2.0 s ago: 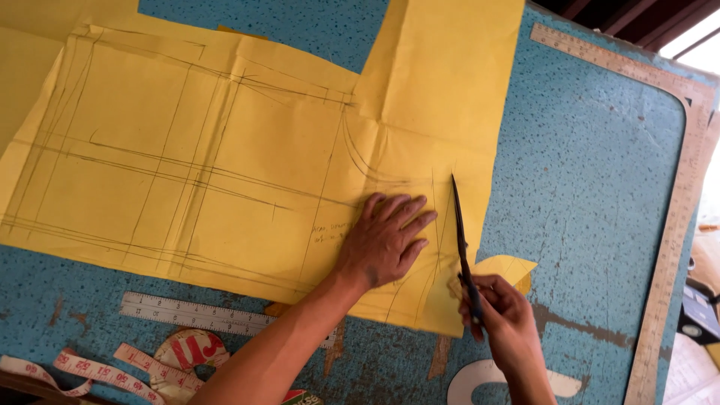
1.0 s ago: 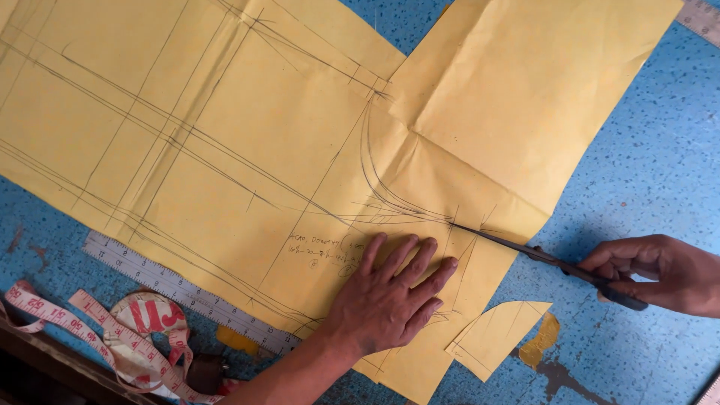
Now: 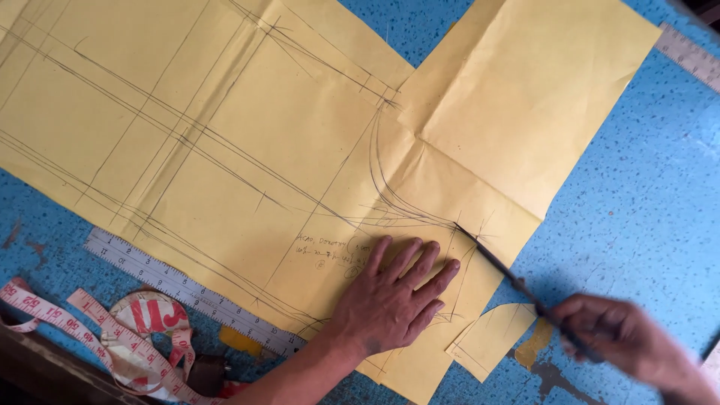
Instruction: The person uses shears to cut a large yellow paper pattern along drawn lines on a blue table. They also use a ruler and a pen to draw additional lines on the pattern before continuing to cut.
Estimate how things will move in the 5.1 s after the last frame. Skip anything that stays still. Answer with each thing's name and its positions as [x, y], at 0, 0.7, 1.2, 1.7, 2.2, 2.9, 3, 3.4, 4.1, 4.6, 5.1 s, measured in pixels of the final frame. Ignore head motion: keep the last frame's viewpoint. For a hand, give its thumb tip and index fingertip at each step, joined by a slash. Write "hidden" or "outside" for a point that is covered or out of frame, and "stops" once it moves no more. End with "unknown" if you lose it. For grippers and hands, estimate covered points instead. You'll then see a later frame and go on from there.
black metal shears: [526, 292] [466, 313] [532, 267] [535, 247] [506, 248] [481, 241] [478, 242] [469, 258] [426, 249] [395, 248] [371, 231]
left hand: [440, 305]/[454, 262] [438, 302]/[451, 259] [438, 304]/[448, 260] [442, 302]/[450, 258] [440, 304]/[453, 260] [376, 230]/[386, 189] [375, 228]/[384, 188] [374, 229]/[382, 187] [356, 189]/[367, 155] [346, 135]/[360, 109] [343, 135]/[358, 108]
right hand: [571, 338]/[551, 321] [472, 361]/[464, 348] [583, 300]/[555, 289] [590, 274]/[565, 258] [556, 283]/[534, 268] [523, 289]/[505, 269] [524, 288]/[501, 270] [495, 295]/[483, 283] [445, 305]/[440, 290] [398, 298]/[397, 283] [364, 275]/[366, 268]

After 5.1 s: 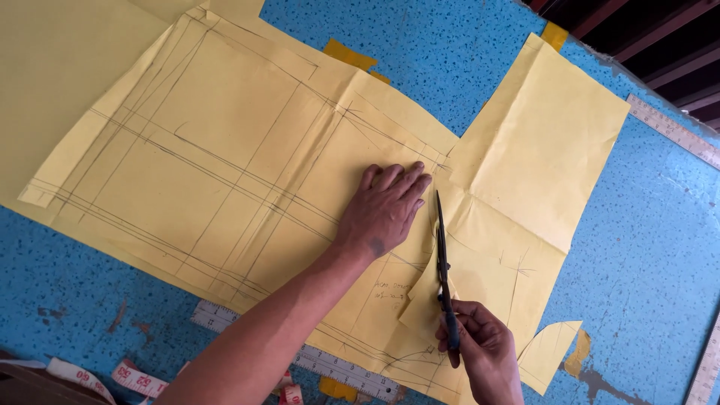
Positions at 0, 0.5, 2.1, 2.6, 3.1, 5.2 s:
black metal shears: [444, 277] [433, 257] hidden hidden [573, 376] [515, 208]
large yellow paper offcut: [529, 180] [529, 180] [621, 212] [666, 260] outside outside
left hand: [420, 200]/[427, 177] [419, 200]/[428, 174] [582, 276]/[561, 201] [619, 264]/[602, 251] outside [133, 387]/[82, 387]
right hand: [449, 316]/[442, 309] [428, 296]/[425, 293] unknown

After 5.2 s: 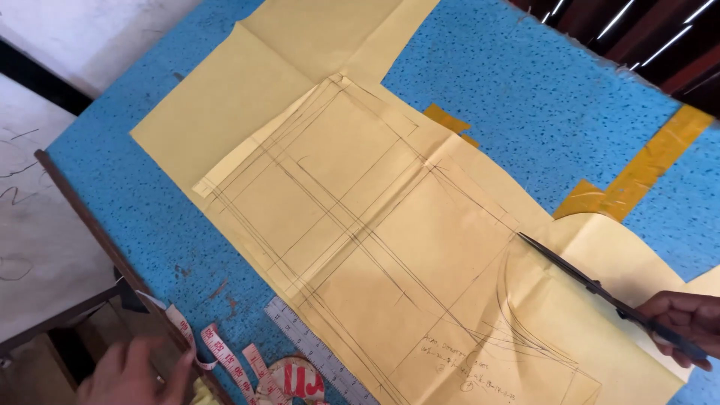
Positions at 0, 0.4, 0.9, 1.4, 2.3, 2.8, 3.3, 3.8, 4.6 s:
black metal shears: [608, 297] [592, 289] [575, 275] [550, 258] [520, 240] [493, 219] [474, 206] [454, 193] [425, 168]
left hand: [206, 338]/[177, 324] [466, 276]/[459, 217] [473, 274]/[464, 213] [473, 273]/[461, 209] [428, 211]/[417, 164] [421, 207]/[407, 157] [421, 207]/[398, 154] [398, 178]/[386, 143] [375, 155]/[349, 110]
right hand: [663, 328]/[632, 315] [641, 323]/[616, 318] [629, 309]/[600, 303] [601, 299]/[579, 289] [566, 279]/[545, 269] [541, 260]/[520, 249] [519, 243]/[498, 232] [493, 224]/[481, 224] [471, 200]/[456, 194]

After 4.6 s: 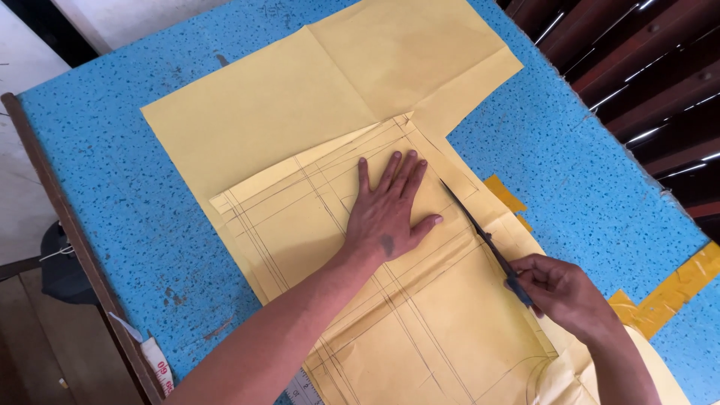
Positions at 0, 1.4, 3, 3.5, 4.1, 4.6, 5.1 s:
black metal shears: [489, 244] [434, 174] outside outside outside outside outside
yellow paper pattern with drawn lines: [388, 298] [388, 298] [388, 298] [404, 308] [430, 307] [448, 308] [468, 354]
large plain yellow paper sheet: [332, 135] [332, 135] [332, 135] [332, 135] [397, 203] [404, 213] [465, 271]
narrow yellow paper strip: hidden [494, 232] [491, 234] outside hidden hidden hidden
left hand: [441, 216]/[421, 160] [441, 213]/[411, 154] [474, 221]/[473, 190] [86, 388]/[95, 346] outside/[443, 391] outside/[452, 387] outside
right hand: [523, 285]/[504, 273] [472, 211]/[461, 211] outside outside outside outside outside

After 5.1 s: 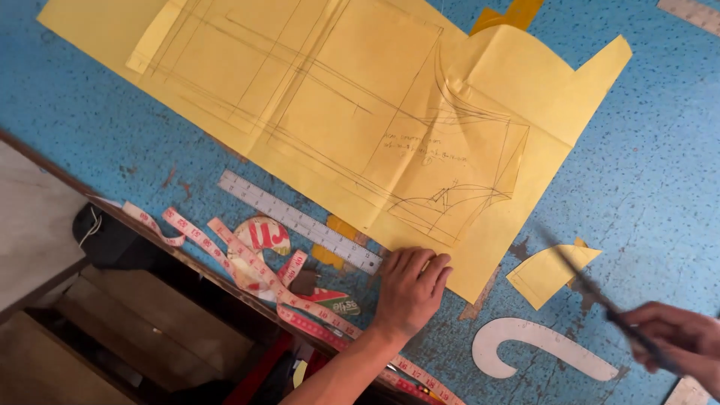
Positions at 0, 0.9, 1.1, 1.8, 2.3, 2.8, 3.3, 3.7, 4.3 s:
black metal shears: [602, 298] [507, 275] [505, 274] [494, 268] [583, 307] [515, 324] [456, 339] [449, 318] [446, 312]
yellow paper pattern with drawn lines: [326, 90] [326, 90] [326, 90] [326, 90] [362, 114] [366, 104] [350, 125] [344, 119] [344, 119]
left hand: [449, 267]/[446, 260] [453, 250]/[453, 250] [453, 249]/[452, 250] [455, 250]/[452, 249] [464, 249]/[463, 252] [501, 242]/[517, 228] [473, 235]/[496, 208] stops
right hand: [642, 343]/[623, 324] [554, 303]/[538, 298] [552, 303]/[538, 301] [543, 299]/[532, 293] [572, 349]/[565, 341] unknown

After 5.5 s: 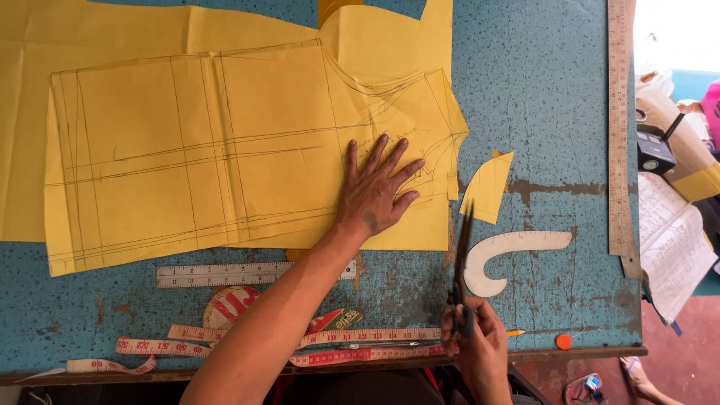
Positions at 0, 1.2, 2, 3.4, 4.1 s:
black metal shears: [461, 268] [479, 242] [474, 239] [450, 239] [485, 249]
yellow paper pattern with drawn lines: [253, 154] [291, 154] stops
left hand: [418, 191]/[422, 160] [406, 249]/[401, 248] [402, 247]/[399, 245] [402, 248]/[399, 247] [359, 249]/[348, 233]
right hand: [459, 307]/[457, 310] [522, 242]/[511, 251] [515, 244]/[504, 245] [490, 242]/[480, 244] [539, 242]/[519, 264]

